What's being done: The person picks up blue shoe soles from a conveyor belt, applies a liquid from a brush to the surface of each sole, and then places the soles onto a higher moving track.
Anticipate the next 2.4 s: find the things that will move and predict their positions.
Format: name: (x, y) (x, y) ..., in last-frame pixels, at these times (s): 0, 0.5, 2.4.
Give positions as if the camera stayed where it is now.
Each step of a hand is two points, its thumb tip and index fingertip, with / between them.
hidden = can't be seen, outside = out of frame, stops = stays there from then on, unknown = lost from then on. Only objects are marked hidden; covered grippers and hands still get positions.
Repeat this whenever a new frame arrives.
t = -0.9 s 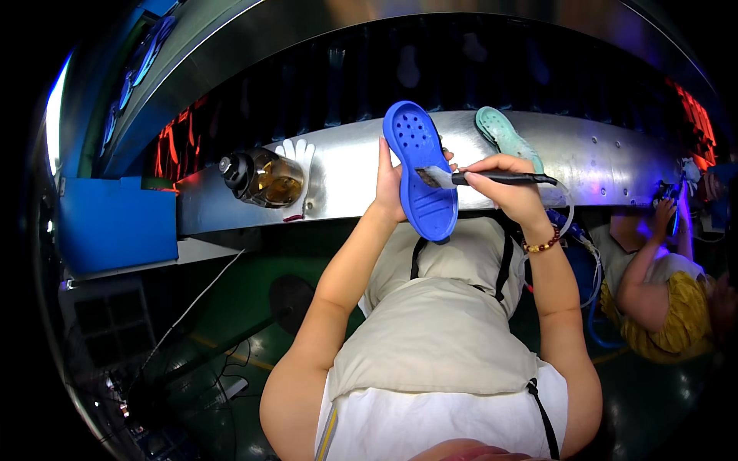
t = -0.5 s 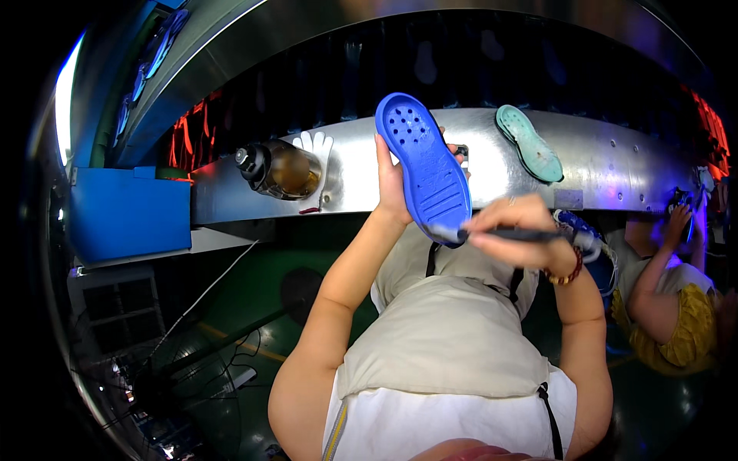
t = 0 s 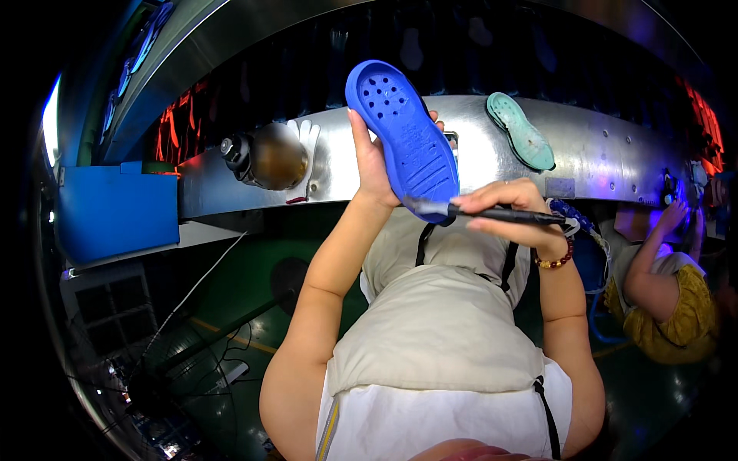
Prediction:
blue shoe sole: (406, 141) (429, 119) (439, 162)
black-handled brush with hose: (484, 213) (479, 205) (524, 165)
left hand: (344, 113)/(423, 102) (384, 119)/(437, 107) (420, 139)/(441, 154)
right hand: (477, 217)/(470, 201) (473, 203)/(467, 190) (508, 177)/(500, 168)

